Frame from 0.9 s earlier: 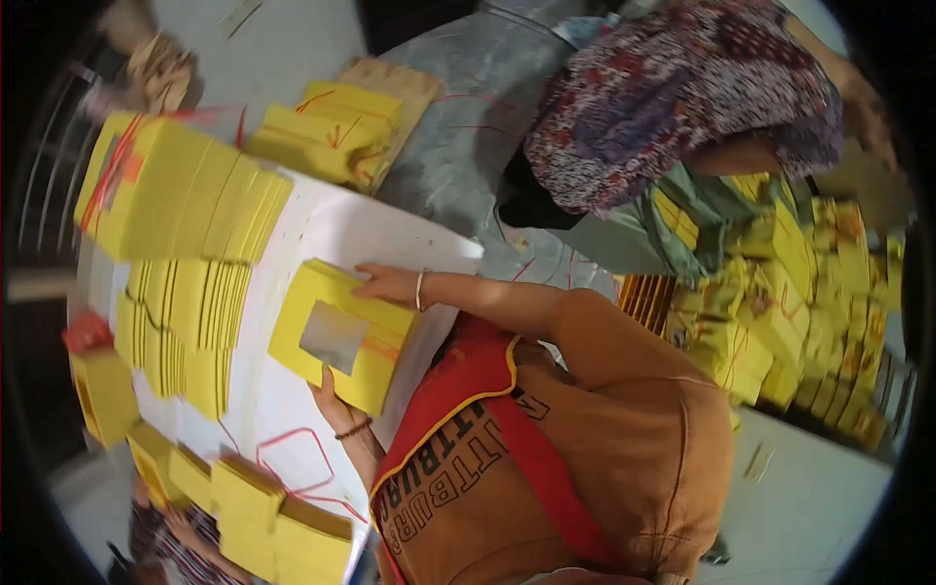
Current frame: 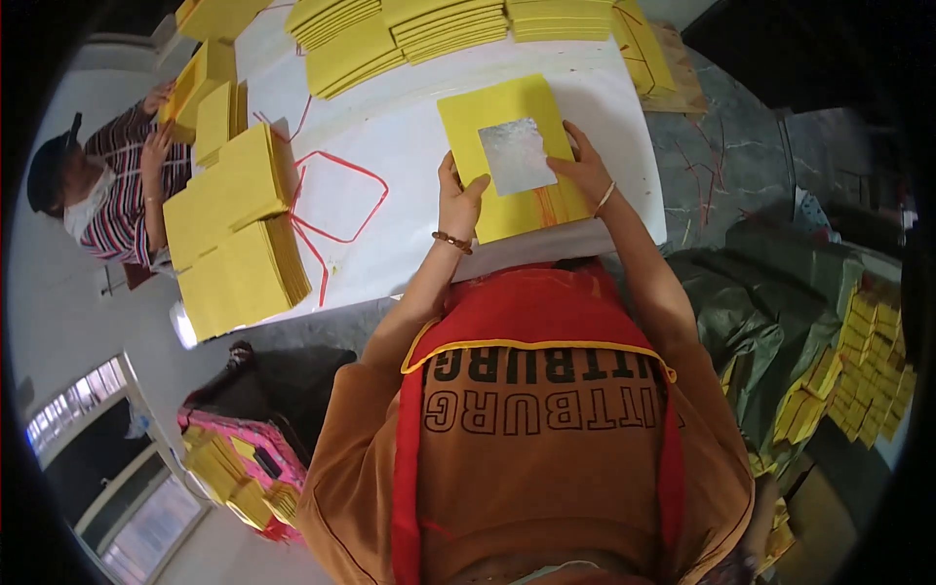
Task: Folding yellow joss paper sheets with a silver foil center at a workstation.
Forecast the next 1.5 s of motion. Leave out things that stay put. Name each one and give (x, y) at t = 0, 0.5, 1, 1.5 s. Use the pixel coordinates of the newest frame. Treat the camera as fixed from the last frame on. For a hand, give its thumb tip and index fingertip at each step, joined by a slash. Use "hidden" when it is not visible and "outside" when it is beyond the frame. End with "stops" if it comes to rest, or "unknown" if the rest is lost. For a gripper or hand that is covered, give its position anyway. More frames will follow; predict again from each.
left hand: (482, 176)/(455, 151) (478, 163)/(445, 135) (513, 224)/(508, 177) (500, 190)/(455, 155)
right hand: (546, 158)/(558, 124) (543, 144)/(545, 115) (542, 143)/(546, 118) (549, 137)/(554, 107)

